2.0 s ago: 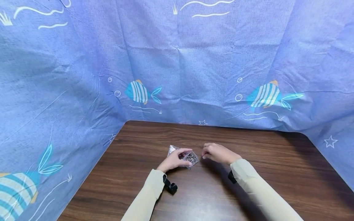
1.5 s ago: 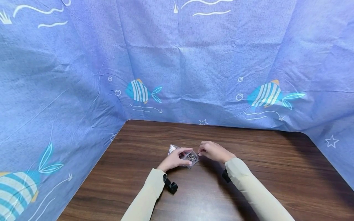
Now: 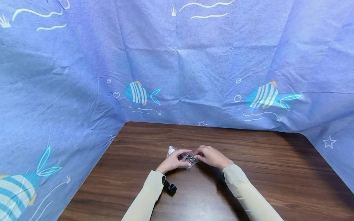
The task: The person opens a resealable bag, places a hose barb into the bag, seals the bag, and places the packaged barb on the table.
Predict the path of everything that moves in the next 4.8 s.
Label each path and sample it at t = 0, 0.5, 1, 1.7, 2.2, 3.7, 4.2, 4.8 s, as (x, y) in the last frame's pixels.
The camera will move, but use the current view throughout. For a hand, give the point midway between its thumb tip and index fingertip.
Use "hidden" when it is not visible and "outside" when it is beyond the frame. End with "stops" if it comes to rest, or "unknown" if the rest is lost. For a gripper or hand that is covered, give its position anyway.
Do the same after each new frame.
clear resealable bag of metal parts: (186, 158) (185, 159) (186, 159) (185, 159) (186, 160) (202, 152) stops
left hand: (191, 159) (190, 152) (192, 152) (191, 154) (189, 148) (194, 142) stops
right hand: (195, 158) (196, 166) (192, 171) (192, 169) (199, 161) (214, 144) stops

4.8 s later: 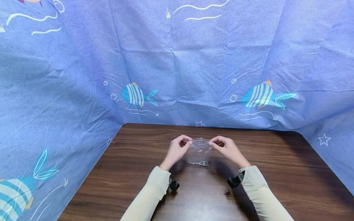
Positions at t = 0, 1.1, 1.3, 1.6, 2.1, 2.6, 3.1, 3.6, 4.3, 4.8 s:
clear resealable bag of metal parts: (198, 153) (197, 154) (198, 154) (198, 154) (198, 154) (198, 154) (198, 154) (198, 153) (204, 165) (205, 168)
left hand: (192, 142) (194, 143) (195, 144) (195, 144) (195, 144) (198, 145) (197, 146) (195, 144) (198, 155) (198, 154)
right hand: (210, 144) (207, 145) (205, 146) (205, 146) (205, 146) (201, 147) (202, 147) (206, 145) (214, 156) (214, 157)

